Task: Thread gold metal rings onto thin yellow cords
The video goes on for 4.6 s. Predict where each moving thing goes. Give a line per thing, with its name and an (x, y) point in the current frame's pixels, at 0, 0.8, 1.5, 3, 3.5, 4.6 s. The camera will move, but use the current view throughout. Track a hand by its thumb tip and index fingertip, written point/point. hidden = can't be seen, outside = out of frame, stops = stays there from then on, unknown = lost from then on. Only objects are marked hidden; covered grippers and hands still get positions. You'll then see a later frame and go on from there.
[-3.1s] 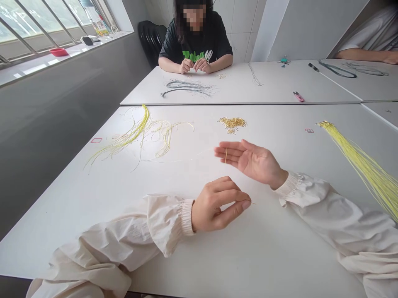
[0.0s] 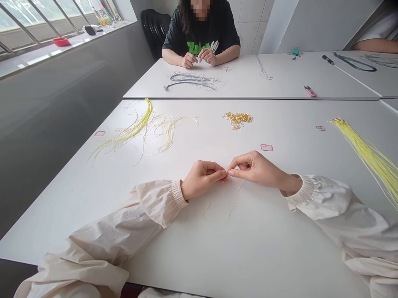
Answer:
thin yellow cord: (229, 180) (232, 182) (230, 183) (225, 172) (226, 173) (230, 172)
left hand: (229, 173)/(229, 177) (223, 171)/(229, 176) (229, 179)/(225, 188) (226, 165)/(224, 172) (231, 172)/(227, 181) (227, 163)/(226, 170)
right hand: (230, 173)/(231, 178) (233, 177)/(231, 183) (236, 180)/(233, 187) (232, 171)/(228, 175) (229, 167)/(230, 169) (230, 160)/(230, 162)

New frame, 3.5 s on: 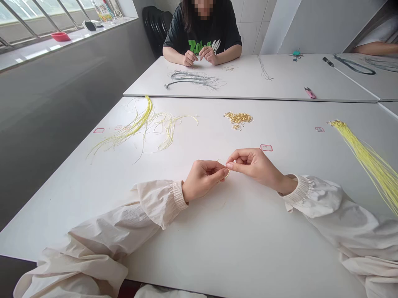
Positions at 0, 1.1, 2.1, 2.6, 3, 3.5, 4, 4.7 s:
left hand: (230, 171)/(225, 180) (226, 163)/(225, 169) (227, 164)/(225, 171) (228, 168)/(225, 175) (230, 173)/(227, 180) (227, 170)/(225, 176) (224, 164)/(222, 170) (227, 169)/(224, 175)
right hand: (228, 166)/(229, 168) (229, 160)/(229, 161) (229, 161)/(232, 163) (234, 158)/(236, 165) (235, 163)/(234, 166) (230, 165)/(234, 169) (237, 162)/(239, 163) (232, 161)/(231, 163)

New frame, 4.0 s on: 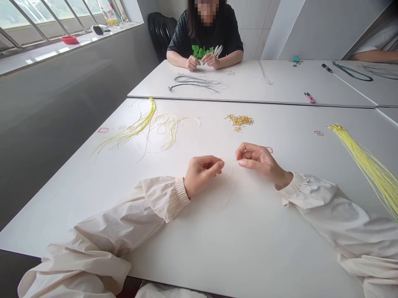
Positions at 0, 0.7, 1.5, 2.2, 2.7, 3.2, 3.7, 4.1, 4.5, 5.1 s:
right hand: (239, 162)/(240, 164) (234, 161)/(233, 164) (229, 168)/(230, 171) (231, 166)/(231, 169) stops

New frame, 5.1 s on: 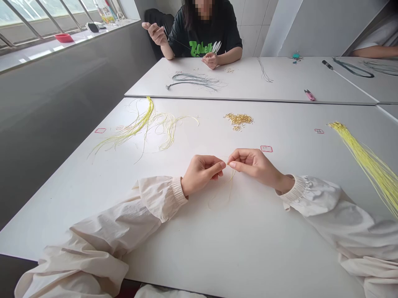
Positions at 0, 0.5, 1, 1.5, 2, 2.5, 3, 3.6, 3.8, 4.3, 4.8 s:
thin yellow cord: (229, 175) (229, 178) (224, 173) (224, 174) (226, 173) (223, 166) (221, 167) (219, 167) (220, 167) (226, 171) (234, 174)
left hand: (227, 165)/(224, 172) (227, 168)/(224, 175) (222, 158)/(221, 165) (229, 169)/(226, 176) (226, 163)/(225, 169) (222, 155)/(220, 163) (220, 157)/(219, 162) (221, 157)/(221, 162) stops
right hand: (231, 165)/(230, 167) (233, 163)/(234, 165) (229, 168)/(227, 172) (227, 163)/(229, 166) (227, 167)/(228, 170) (228, 164)/(229, 169) (229, 163)/(225, 167) (222, 163)/(220, 164) (223, 158)/(222, 159) (226, 153)/(226, 157) (227, 155)/(229, 159)

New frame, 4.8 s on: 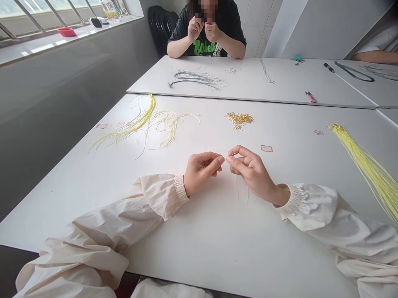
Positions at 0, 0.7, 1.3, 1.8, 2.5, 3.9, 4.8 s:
thin yellow cord: (235, 175) (223, 164) (226, 162) (226, 162) (227, 160) (225, 156) (227, 157)
right hand: (229, 158)/(230, 161) (229, 167)/(226, 172) (226, 160)/(228, 163) (227, 159)/(228, 162) (226, 164)/(226, 169) (228, 156)/(228, 160) (231, 159)/(231, 162)

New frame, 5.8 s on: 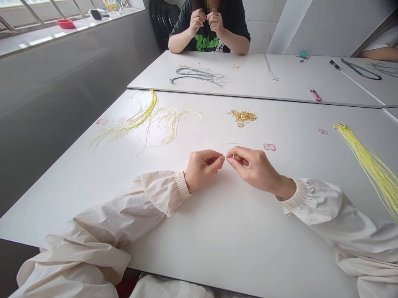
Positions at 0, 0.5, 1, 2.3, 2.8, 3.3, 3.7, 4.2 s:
thin yellow cord: (226, 156) (229, 164) (228, 160) (226, 153) stops
left hand: (225, 158)/(225, 165) (228, 170)/(231, 174) (227, 163)/(226, 169) (226, 156)/(225, 162) stops
right hand: (232, 161)/(230, 165) (230, 165)/(232, 169) (231, 163)/(234, 167) (232, 163)/(231, 155) (230, 160)/(230, 159) (231, 157)/(233, 162) (234, 158)/(237, 154) (233, 163)/(233, 166)

